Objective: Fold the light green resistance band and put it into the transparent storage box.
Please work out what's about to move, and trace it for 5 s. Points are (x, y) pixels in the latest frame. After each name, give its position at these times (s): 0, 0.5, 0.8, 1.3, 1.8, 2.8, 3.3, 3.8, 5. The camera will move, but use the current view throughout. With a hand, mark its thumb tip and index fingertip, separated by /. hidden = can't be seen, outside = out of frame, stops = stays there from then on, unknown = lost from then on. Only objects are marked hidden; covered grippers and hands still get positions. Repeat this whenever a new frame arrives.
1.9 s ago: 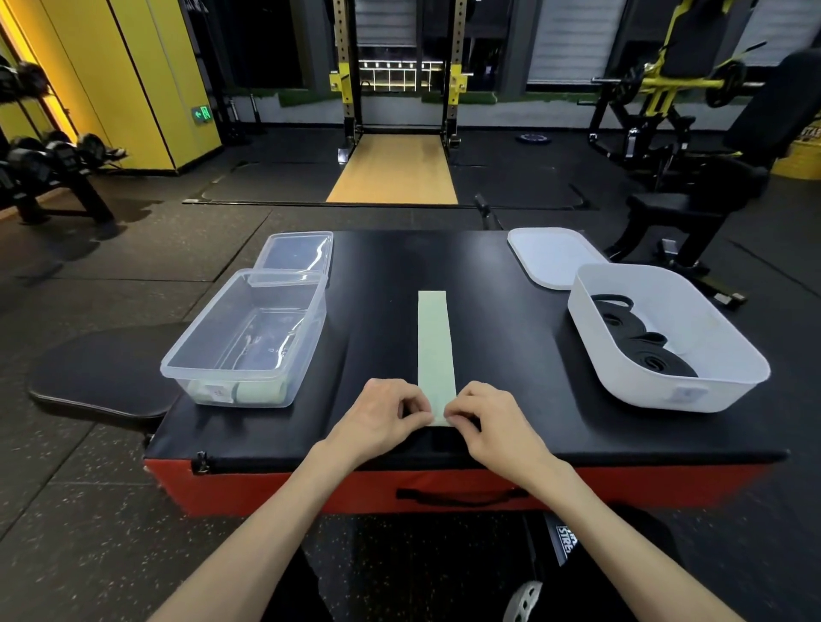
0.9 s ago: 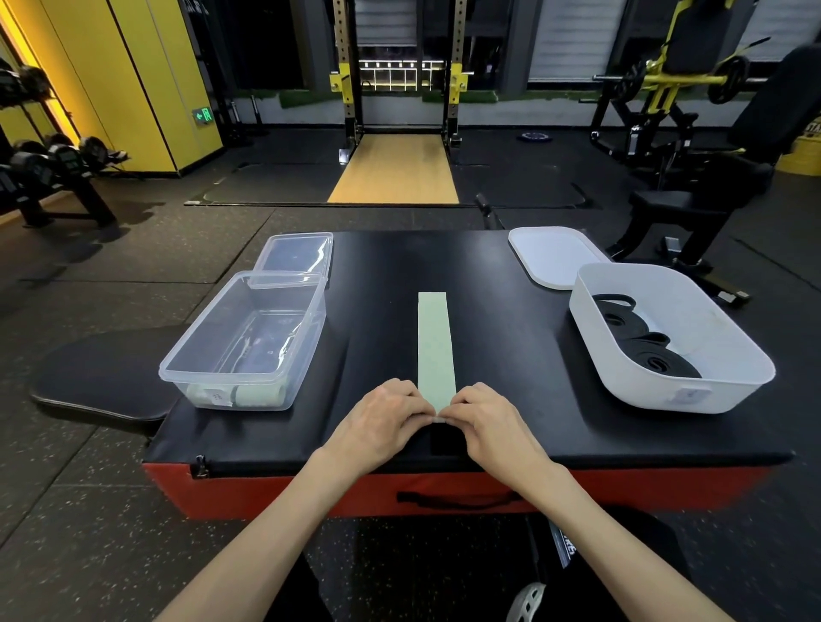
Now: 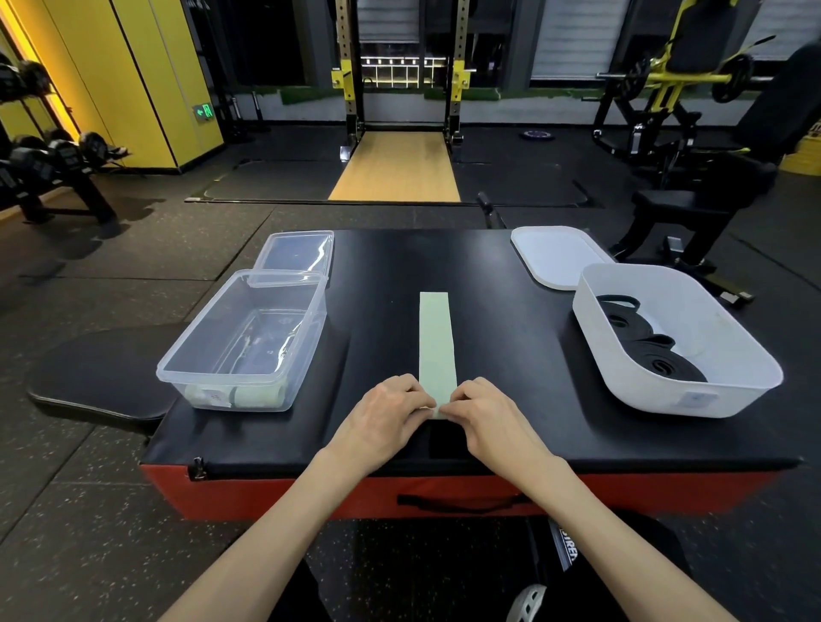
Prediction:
light green resistance band: (436, 354) (436, 353) (436, 352) (436, 351) (437, 348) (436, 344) (435, 341) stops
left hand: (430, 410)/(432, 410) (434, 405)/(434, 406) (434, 400)/(434, 403) (430, 405)/(430, 406) (429, 400)/(432, 398) (421, 405)/(426, 401) (430, 419)/(429, 392) (427, 419)/(427, 386) (423, 413)/(428, 384)
right hand: (459, 419)/(440, 417) (455, 412)/(446, 410) (451, 417)/(445, 415) (451, 412)/(445, 407) (456, 412)/(440, 403) (444, 418)/(442, 393) (445, 418)/(435, 372) (444, 419)/(444, 398) (443, 395)/(435, 365)

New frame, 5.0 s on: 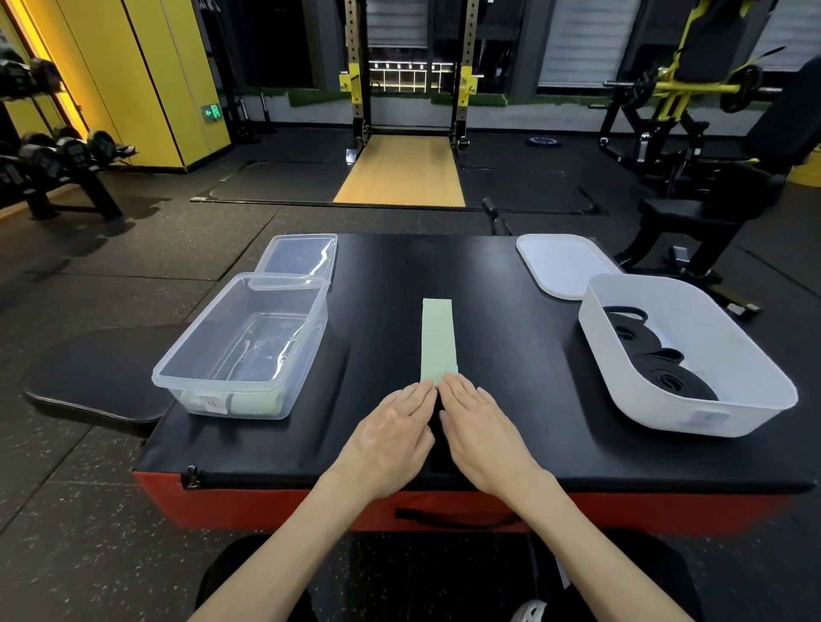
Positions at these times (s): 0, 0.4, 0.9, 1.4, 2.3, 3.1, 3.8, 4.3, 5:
light green resistance band: (439, 344) (438, 339) (438, 337) (437, 341) (449, 374) (449, 371) (449, 363) (449, 359) (449, 355)
left hand: (424, 425)/(429, 394) (418, 415)/(428, 391) (422, 391)/(432, 380) (407, 393)/(422, 395) (428, 423)/(447, 426) (430, 413)/(436, 416) (428, 434)/(443, 407) (428, 419)/(440, 400) (435, 430)/(441, 400)
right hand: (445, 407)/(437, 375) (453, 404)/(441, 369) (461, 410)/(442, 390) (479, 409)/(455, 398) (469, 446)/(457, 421) (475, 450)/(464, 405) (459, 433)/(456, 402) (456, 436)/(457, 401) (456, 426)/(455, 398)

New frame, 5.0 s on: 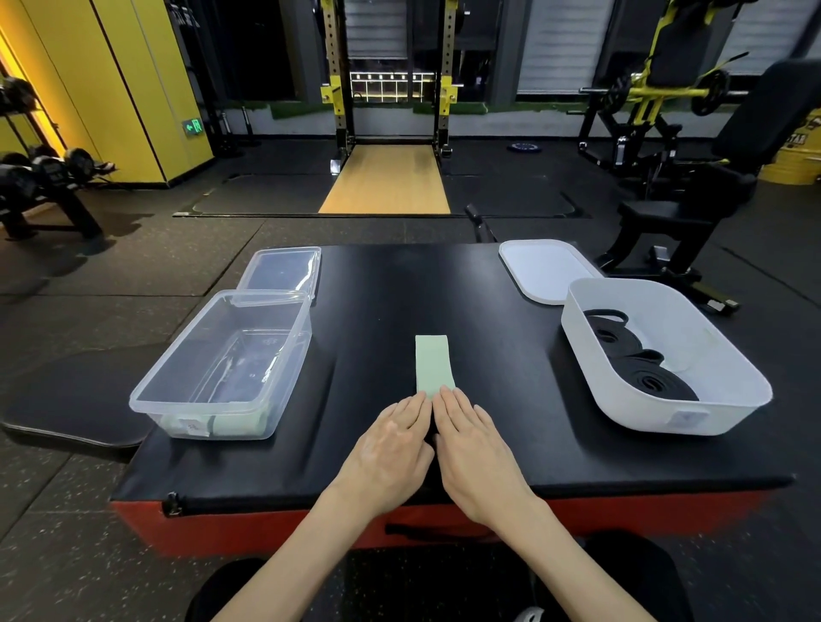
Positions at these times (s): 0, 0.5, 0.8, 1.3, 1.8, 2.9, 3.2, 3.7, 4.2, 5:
light green resistance band: (434, 365) (434, 365) (433, 362) (433, 362) (432, 360) (435, 387) (445, 401) (444, 397) (444, 393) (444, 383)
left hand: (421, 442)/(428, 411) (423, 427)/(434, 405) (423, 436)/(431, 405) (417, 416)/(426, 396) (426, 433)/(431, 397) (425, 418)/(432, 424) (430, 433)/(433, 444) (431, 442)/(442, 426) (421, 424)/(431, 427) (438, 426)/(443, 403)
right hand: (443, 437)/(442, 408) (450, 443)/(445, 409) (448, 420)/(435, 376) (460, 430)/(447, 401) (447, 415)/(441, 368) (473, 433)/(451, 418) (469, 458)/(451, 426) (472, 453)/(450, 419) (456, 443)/(450, 415) (459, 434)/(453, 399)

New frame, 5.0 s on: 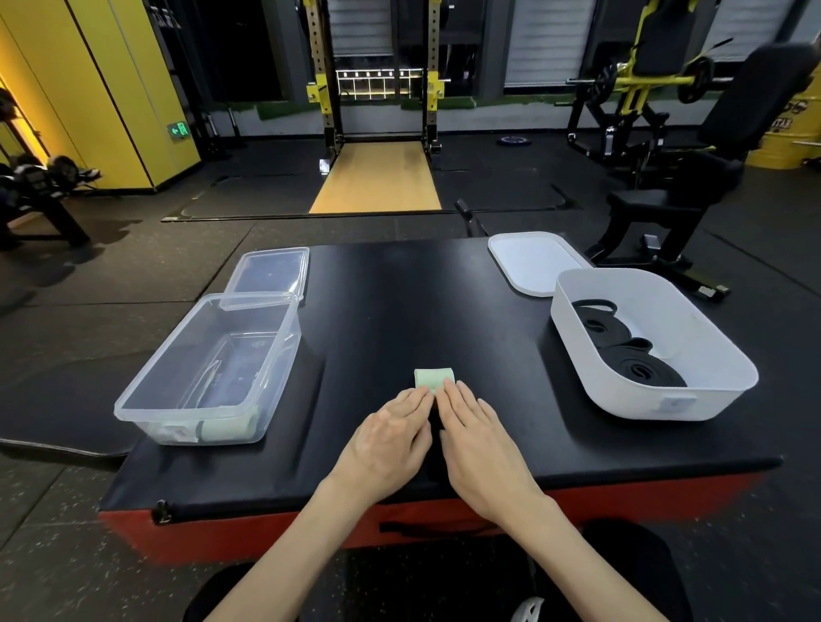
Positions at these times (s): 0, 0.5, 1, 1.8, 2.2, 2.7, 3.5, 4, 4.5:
left hand: (428, 423)/(433, 400) (424, 429)/(429, 399) (414, 413)/(431, 385) (411, 404)/(435, 373) (413, 391)/(432, 372) (424, 400)/(432, 372) (412, 373)/(416, 373) (423, 379)/(420, 377) (387, 420)/(398, 405)
right hand: (449, 431)/(444, 395) (459, 436)/(443, 396) (455, 417)/(439, 373) (458, 407)/(436, 356) (459, 419)/(438, 379) (462, 400)/(438, 364) (459, 389)/(438, 376) (442, 403)/(435, 383) (434, 398)/(423, 382)

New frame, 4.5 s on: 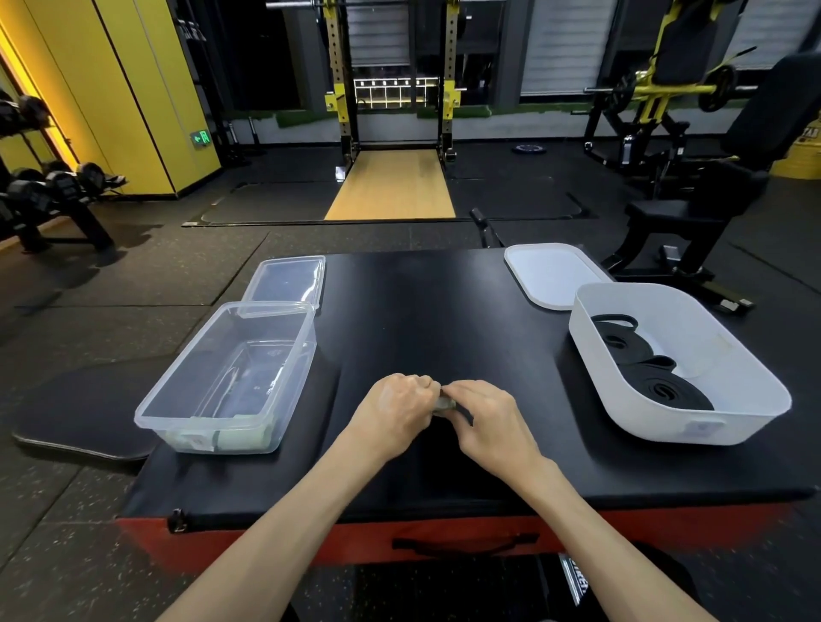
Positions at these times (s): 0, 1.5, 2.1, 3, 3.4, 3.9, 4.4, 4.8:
light green resistance band: (444, 403) (270, 390) (264, 404) (254, 414) stops
transparent storage box: (233, 378) (233, 378) (242, 390) stops
left hand: (402, 433)/(413, 419) (248, 392)/(242, 385) (245, 412)/(226, 400) (250, 398)/(259, 401) (251, 416)/(255, 405) (254, 418)/(255, 404) (258, 409)/(258, 404) (270, 384)/(256, 392)
right hand: (450, 413)/(439, 396) (409, 410)/(414, 377) stops

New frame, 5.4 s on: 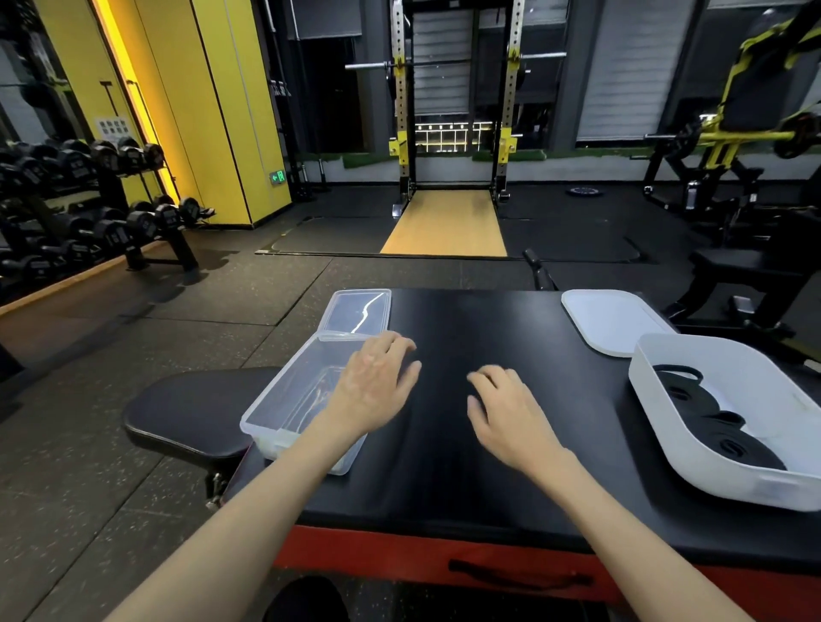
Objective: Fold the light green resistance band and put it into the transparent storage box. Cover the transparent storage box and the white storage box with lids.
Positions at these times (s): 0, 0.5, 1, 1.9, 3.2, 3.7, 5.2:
transparent plastic lid: (355, 313) (355, 313) (355, 313) (361, 311) (318, 376) (319, 379) (330, 376)
transparent storage box: (312, 401) (312, 401) (312, 401) (312, 401) (312, 401) (312, 401) (330, 409)
left hand: (415, 362)/(411, 350) (377, 318)/(375, 311) (338, 286)/(341, 292) (328, 300)/(332, 300) (272, 376)/(276, 371) (282, 371)/(285, 374) (308, 357)/(318, 351)
right hand: (475, 400)/(474, 385) (443, 316)/(442, 306) (397, 288)/(400, 296) (396, 311)/(396, 305) (411, 400)/(386, 400) (376, 386)/(370, 404) (383, 372)/(388, 388)

